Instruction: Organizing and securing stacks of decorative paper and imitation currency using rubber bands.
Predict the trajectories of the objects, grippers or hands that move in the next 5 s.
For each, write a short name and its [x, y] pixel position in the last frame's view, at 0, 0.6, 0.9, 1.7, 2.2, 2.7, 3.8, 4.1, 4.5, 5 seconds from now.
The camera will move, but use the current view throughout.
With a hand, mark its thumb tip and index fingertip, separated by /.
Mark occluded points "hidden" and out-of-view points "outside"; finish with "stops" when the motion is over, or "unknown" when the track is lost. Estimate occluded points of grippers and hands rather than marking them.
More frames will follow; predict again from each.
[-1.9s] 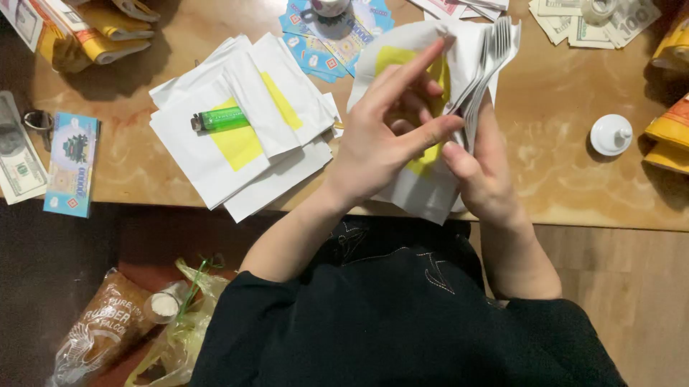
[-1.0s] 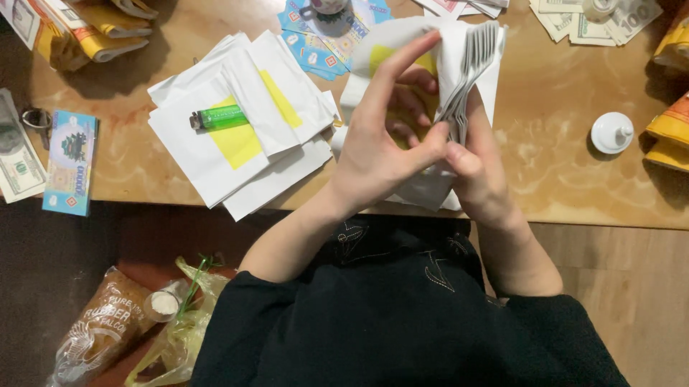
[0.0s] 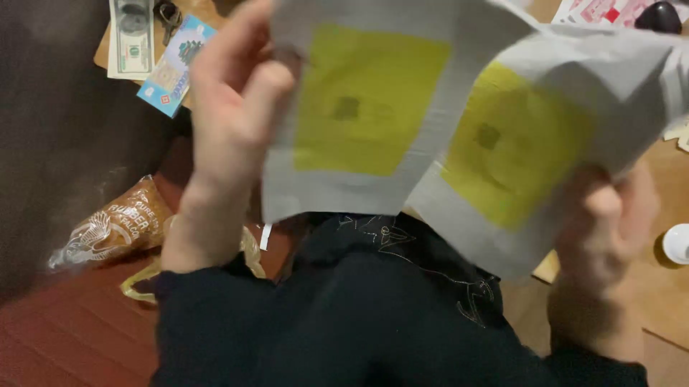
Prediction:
green lighter: [333, 83] [333, 83] [321, 67] [533, 3] [539, 109] [533, 113] [563, 96] [564, 96] [547, 105] [556, 109]
white paper sheets with yellow square: [366, 102] [231, 67] [231, 71] [331, 69] [338, 71] stops
white paper sheets with yellow square: [519, 145] [482, 149] [482, 149] [482, 149] [500, 148] [503, 148] [495, 162] [501, 158] [506, 157] [509, 154]
left hand: [283, 64]/[305, 20] [156, 41]/[162, 39] [159, 48]/[165, 18] [302, 51]/outside [469, 127]/[465, 112] [471, 128]/[467, 110] [488, 117]/[487, 94] [504, 100]/[493, 92] [505, 97]/[494, 91] [505, 101]/[517, 77]
right hand: [595, 172]/[586, 110] [428, 98]/[414, 73] [322, 79]/[326, 57] [525, 4]/outside [536, 111]/[547, 106] [532, 134]/[540, 107] [567, 99]/[556, 102] [567, 99]/[557, 106] [553, 114]/[546, 114] [568, 135]/[556, 108]

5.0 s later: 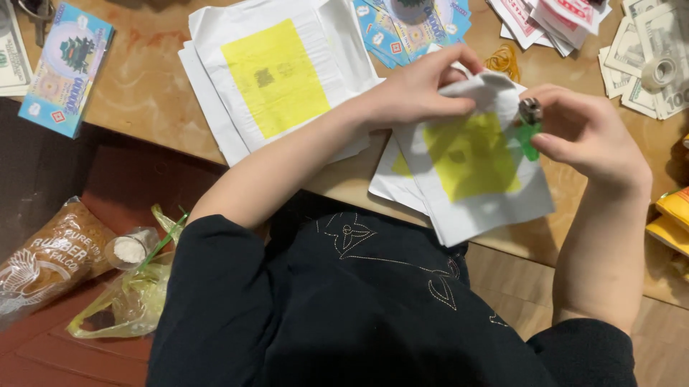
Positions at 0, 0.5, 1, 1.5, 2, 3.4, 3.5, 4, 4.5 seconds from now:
green lighter: [529, 129] [362, 74] [374, 36] [385, 1] [316, 69] [332, 77] stops
white paper sheets with yellow square: [474, 156] [438, 241] [326, 65] [267, 80] [284, 89] stops
white paper sheets with yellow square: hidden hidden hidden hidden hidden [561, 222] [565, 206] [545, 154] [570, 166]
left hand: [471, 109]/[480, 80] [418, 237]/[424, 230] [281, 39]/[296, 19] [192, 77]/[188, 57] [253, 101]/[229, 82] [531, 258]/[567, 191] [521, 236]/[551, 169] [553, 146]/[562, 124] [586, 195]/[606, 87]
right hand: [534, 144]/[520, 112] [361, 63]/[336, 65] [361, 54]/[339, 47] outside/[359, 5] [352, 84]/[344, 48] [563, 231]/[571, 213] [579, 197]/[586, 171] [505, 205]/[606, 132] [553, 218]/[624, 125]

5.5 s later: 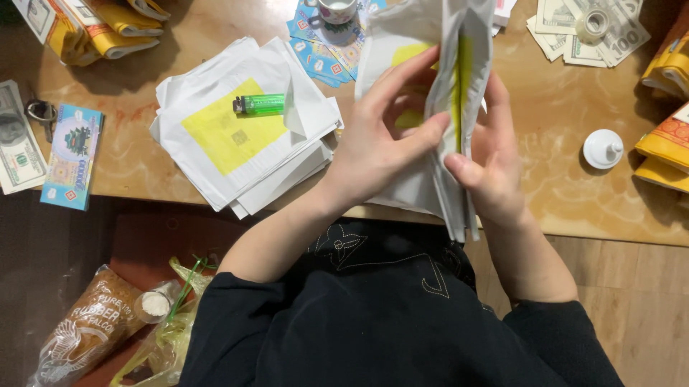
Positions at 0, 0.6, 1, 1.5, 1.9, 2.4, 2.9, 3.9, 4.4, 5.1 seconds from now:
white paper sheets with yellow square: [447, 113] [346, 124] [198, 115] [225, 110] [199, 107] [207, 106] [195, 100] stops
left hand: [445, 124]/[434, 56] [240, 188]/[245, 148] [142, 139]/[119, 105] [173, 132]/[128, 95] [148, 134]/[141, 110] [182, 132]/[115, 99] [221, 121]/[214, 106] [215, 120]/[216, 106] [214, 120]/[217, 107] [232, 125]/[217, 105]
right hand: [451, 159]/[480, 68] [458, 142]/[443, 41] [442, 77]/[425, 47] outside [243, 144]/[204, 136] [269, 99]/[251, 90] [284, 89]/[287, 82] [277, 90]/[272, 77] [282, 93]/[283, 81] [288, 83]/[276, 59]

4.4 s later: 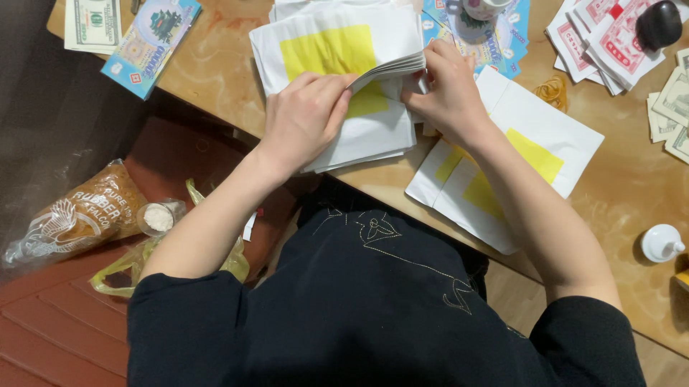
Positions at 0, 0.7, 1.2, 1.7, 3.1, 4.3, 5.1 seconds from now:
green lighter: hidden hidden [445, 12] [378, 56] [357, 86] stops
white paper sheets with yellow square: [328, 59] [327, 58] [328, 82] stops
white paper sheets with yellow square: hidden hidden hidden hidden [537, 192] [560, 258] [620, 184]
left hand: [346, 92]/[353, 80] [361, 105]/[354, 78] [368, 105]/[365, 57] [353, 111]/[353, 42] [499, 250]/[514, 239] [566, 199]/[585, 205] [661, 247]/outside
right hand: [405, 88]/[413, 77] [414, 79]/[418, 52] [478, 37]/[487, 8] [397, 87]/[410, 68] [569, 222]/[578, 206] [640, 249]/[640, 249] [604, 222]/[629, 173]

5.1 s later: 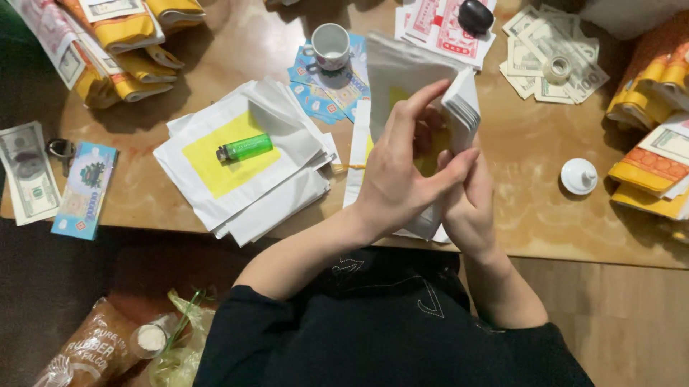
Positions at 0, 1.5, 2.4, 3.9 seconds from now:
white paper sheets with yellow square: [431, 124] [421, 130] [362, 139] [236, 113]
left hand: [470, 154]/[436, 88] [447, 147]/[415, 87] [145, 137]/[132, 115] [239, 157]/[237, 124]
right hand: [446, 156]/[448, 114] [448, 166]/[437, 119] [380, 101]/[374, 89] [303, 141]/[282, 122]

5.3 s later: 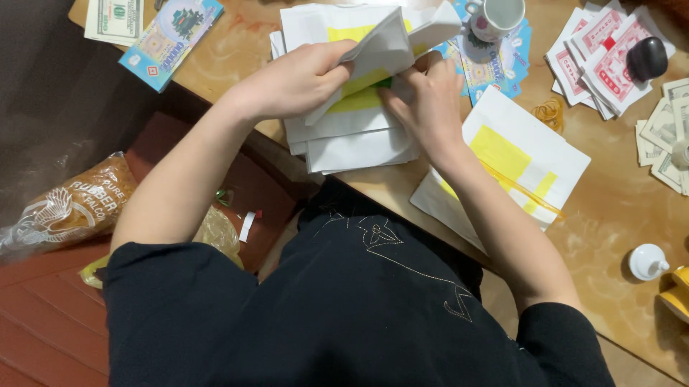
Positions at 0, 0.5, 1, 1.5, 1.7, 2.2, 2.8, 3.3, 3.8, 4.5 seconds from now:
green lighter: [384, 83] [484, 100] [374, 87] stops
white paper sheets with yellow square: [371, 54] [368, 75] stops
white paper sheets with yellow square: [504, 167] [504, 167] [504, 167] [504, 167] [504, 192] [527, 239] [539, 216] [541, 208] [553, 216] [559, 214]
left hand: [345, 68]/[357, 67] [364, 163]/[376, 98] [418, 210]/[443, 189] [473, 248]/[486, 235] [484, 250]/[490, 240] [518, 291]/[533, 283] [532, 207]/[541, 192] [556, 234]/[578, 177] [552, 239]/[581, 179] [564, 245]/[587, 182]
right hand: [384, 95]/[393, 75] [514, 118]/[516, 98] [517, 110]/[521, 94] [537, 257]/[527, 250] [540, 252]/[533, 243] [525, 278]/[547, 266] [614, 229]/[654, 213] [527, 246]/[611, 187] [562, 260]/[607, 192] [562, 260]/[616, 195]

